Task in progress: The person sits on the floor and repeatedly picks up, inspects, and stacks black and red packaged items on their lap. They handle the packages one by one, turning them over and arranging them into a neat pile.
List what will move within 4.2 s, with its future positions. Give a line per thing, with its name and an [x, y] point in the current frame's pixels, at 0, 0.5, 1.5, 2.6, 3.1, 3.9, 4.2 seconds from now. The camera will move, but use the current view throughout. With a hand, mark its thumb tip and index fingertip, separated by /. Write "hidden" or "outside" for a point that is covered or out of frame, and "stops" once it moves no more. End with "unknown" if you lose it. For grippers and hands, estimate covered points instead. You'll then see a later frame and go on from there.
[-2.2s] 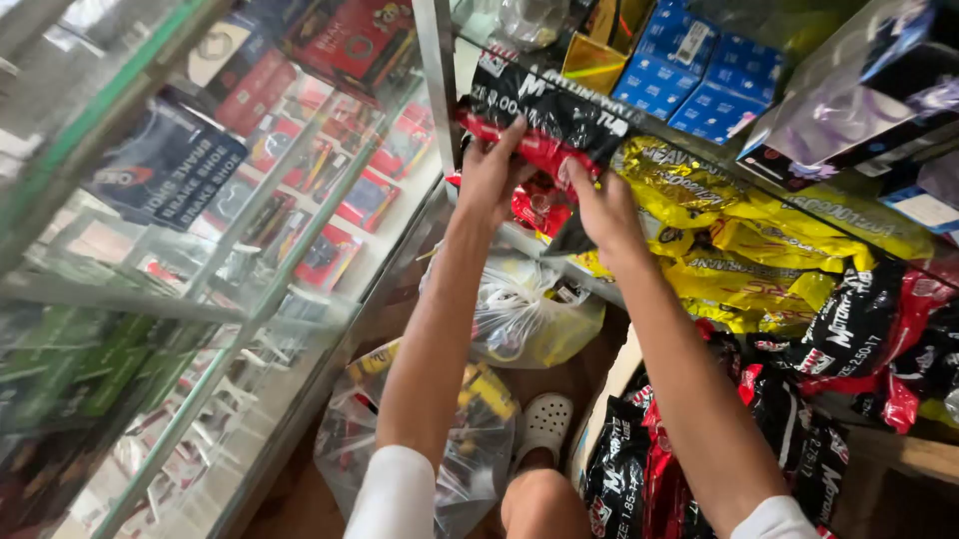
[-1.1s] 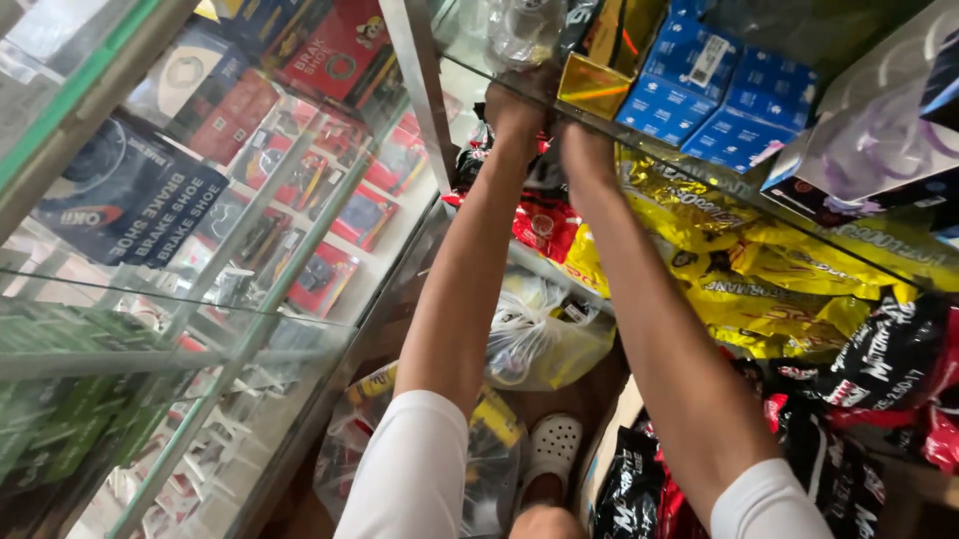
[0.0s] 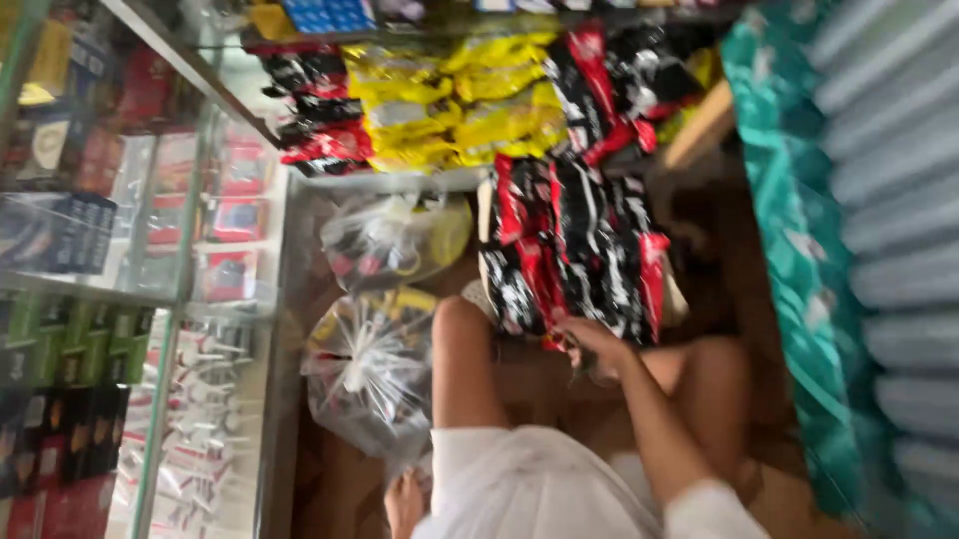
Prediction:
black and red tube packet: [635, 284] [635, 284] [649, 353] [515, 370] [519, 354] [502, 337] [500, 330]
dark grey wiping cloth: [577, 356] hidden hidden [622, 465] [590, 448] [536, 420] [530, 405]
left hand: [408, 465]/[420, 467] [465, 427]/[461, 413] [570, 440]/[539, 429] [515, 402]/[514, 385] [509, 390]/[521, 394] [498, 388]/[477, 346] [506, 385]/[478, 360]
right hand: [557, 326]/[556, 332] [641, 338]/[688, 335] [651, 401]/[666, 382] [632, 494]/[660, 481] [538, 435]/[526, 399] [500, 480]/[523, 415] [471, 485]/[505, 418]

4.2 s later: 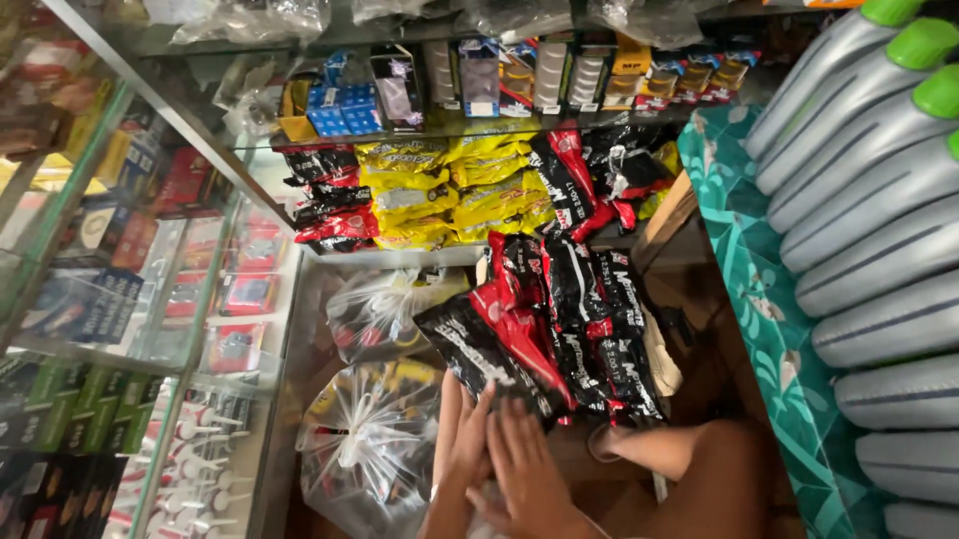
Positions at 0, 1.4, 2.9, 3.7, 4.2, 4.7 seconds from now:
black and red tube packet: [491, 352] [509, 380] [525, 381] [552, 407] [534, 384] [507, 375]
dark grey wiping cloth: [512, 401] [528, 339] [505, 423] [530, 330] [514, 356] [564, 408]
left hand: [490, 389]/[466, 376] [490, 394]/[505, 383] [485, 389]/[514, 389] [512, 401]/[535, 398] [493, 410]/[502, 385] [493, 403]/[477, 368]
right hand: [467, 488]/[490, 417] [505, 396]/[521, 338] [492, 488]/[489, 432] [506, 395]/[518, 338] [490, 436]/[496, 382] [532, 484]/[550, 418]

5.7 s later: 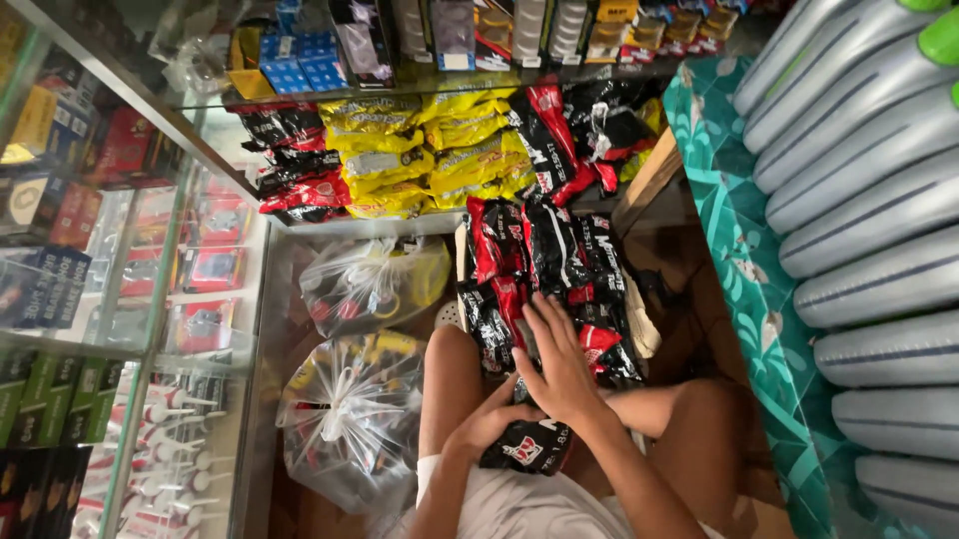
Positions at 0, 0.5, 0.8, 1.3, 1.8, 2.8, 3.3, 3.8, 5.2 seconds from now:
black and red tube packet: [551, 392] [515, 340] [528, 353] [518, 334] [600, 365] [543, 386] [561, 367] [536, 330] [518, 344]
dark grey wiping cloth: [535, 317] [507, 394] [548, 350] [566, 373] [570, 361] [581, 336] [605, 399] [569, 387] [579, 381]
left hand: [532, 415]/[539, 374] [473, 366]/[495, 360] [508, 379]/[512, 353] [507, 374]/[493, 327] [584, 399]/[541, 336] [530, 409]/[542, 399] [535, 397]/[554, 373] [516, 343]/[542, 342] [486, 368]/[527, 284]
right hand: [517, 351]/[525, 306] [504, 455]/[495, 406] [518, 421]/[533, 359] [565, 412]/[554, 379] [620, 396]/[604, 399] [548, 400]/[547, 338] [589, 441]/[584, 386] [547, 456]/[553, 391] [542, 478]/[582, 404]

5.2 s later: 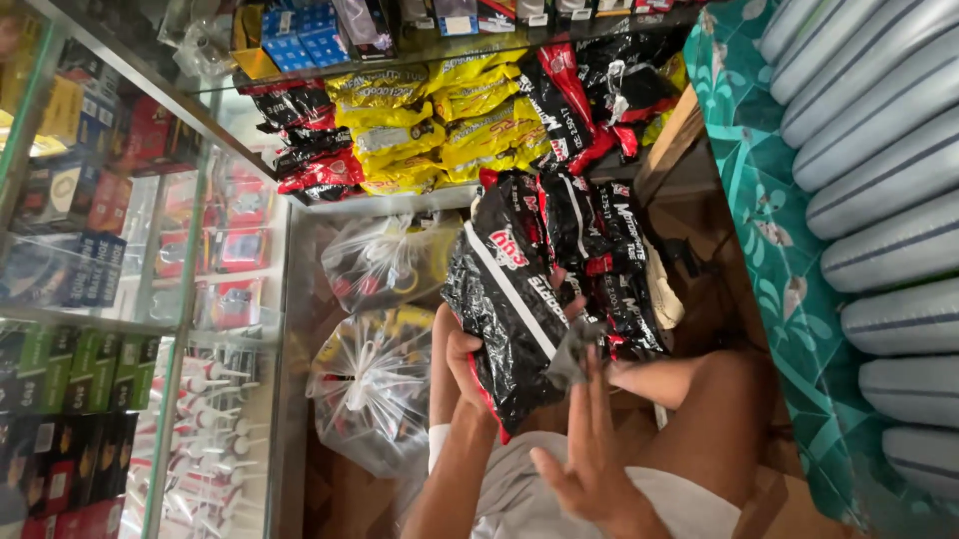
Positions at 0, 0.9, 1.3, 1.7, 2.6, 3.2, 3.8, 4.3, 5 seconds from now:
black and red tube packet: [509, 317] [542, 334] [521, 349] [525, 339] [609, 301] [633, 295] [643, 297] [617, 293] [615, 287]
dark grey wiping cloth: [574, 353] [542, 331] [527, 353] [550, 325] hidden hidden hidden hidden hidden
left hand: [476, 340]/[519, 258] [522, 388]/[526, 395] [495, 366]/[503, 341] [507, 369]/[528, 363] [597, 294]/[560, 279] [560, 352]/[550, 345] [558, 362]/[561, 363] [552, 361]/[557, 364] [543, 367]/[550, 372]
right hand: [538, 448]/[576, 376] [530, 402]/[532, 342] [524, 385]/[522, 352] [530, 408]/[553, 329] [598, 338]/[621, 338] [637, 314]/[634, 327] [646, 343]/[647, 327] [616, 317]/[610, 331] [533, 308]/[564, 302]

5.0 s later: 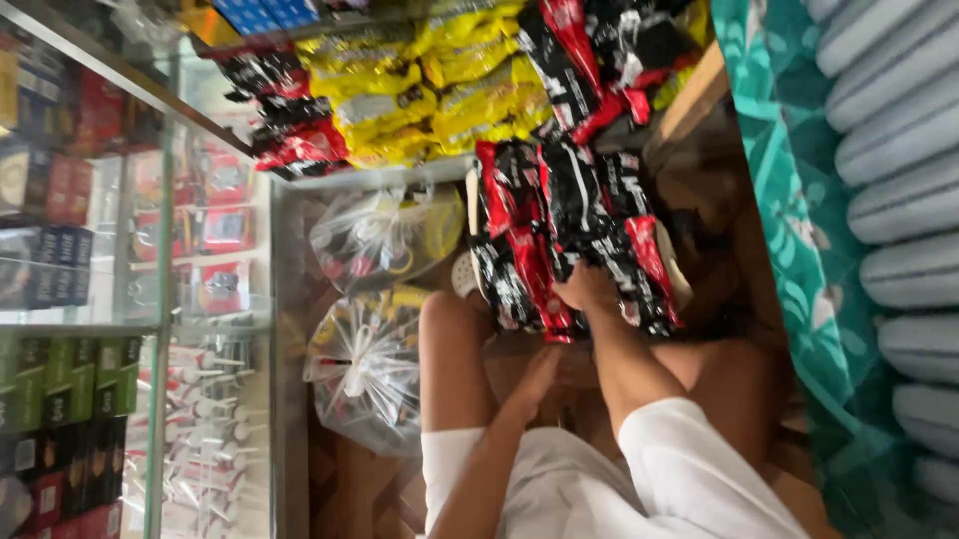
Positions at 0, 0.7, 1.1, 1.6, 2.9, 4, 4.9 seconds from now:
black and red tube packet: [577, 269] [578, 269] [584, 295] [566, 362] [640, 391] [629, 422] [599, 344]
dark grey wiping cloth: hidden hidden hidden [631, 347] [687, 324] [669, 318] [569, 389]
left hand: [561, 347]/[568, 349] [584, 379]/[552, 372] [549, 342]/[553, 336] [543, 319]/[538, 309] [621, 364]/[625, 357] [603, 371]/[601, 382] [549, 303]/[583, 299]
right hand: [549, 282]/[582, 274] [559, 277]/[596, 264] [582, 279]/[599, 284] [612, 376]/[646, 341] [651, 396]/[657, 312] [661, 353]/[661, 312] [546, 487]/[551, 404]

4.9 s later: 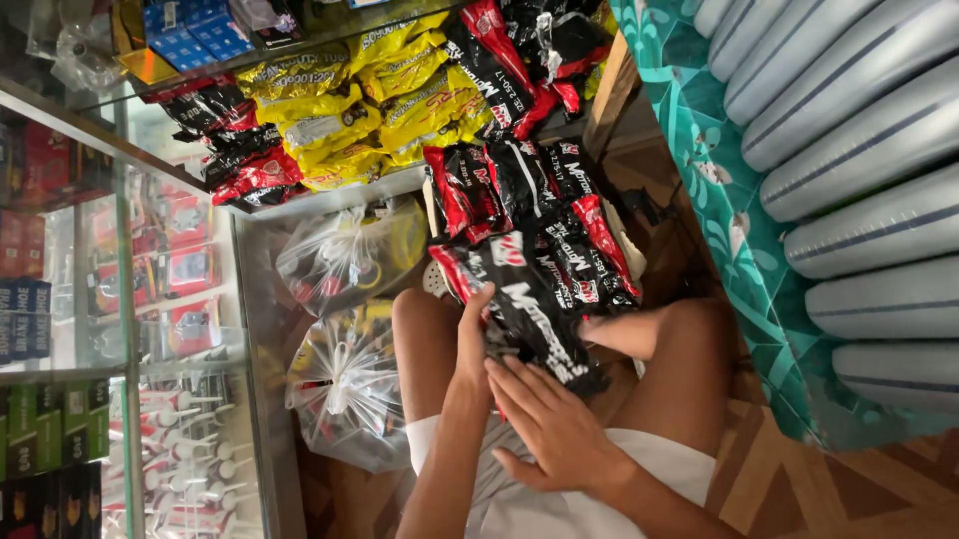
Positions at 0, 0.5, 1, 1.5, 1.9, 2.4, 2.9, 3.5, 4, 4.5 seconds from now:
black and red tube packet: [521, 311] [519, 302] [492, 293] [487, 297] [511, 299] [527, 333] [515, 327] [515, 327] [532, 363] [537, 374]
dark grey wiping cloth: [505, 359] [527, 347] [497, 386] [502, 351] [555, 342] [586, 313] [556, 345] [554, 338] [548, 289] [546, 320]
left hand: [486, 291]/[519, 284] [487, 290]/[516, 286] [451, 278]/[478, 263] [463, 297]/[477, 283] [510, 308]/[531, 309] [531, 341]/[525, 317] [507, 349]/[517, 318] [524, 354]/[522, 323] [533, 373]/[540, 335] [531, 374]/[539, 351]
right hand: [495, 452]/[490, 375] [537, 382]/[532, 352] [530, 407]/[518, 382] [505, 400]/[511, 341] [554, 350]/[581, 284] [575, 318]/[608, 246] [548, 391]/[565, 326] [539, 388]/[552, 327] [534, 362]/[540, 304] [547, 371]/[555, 310]

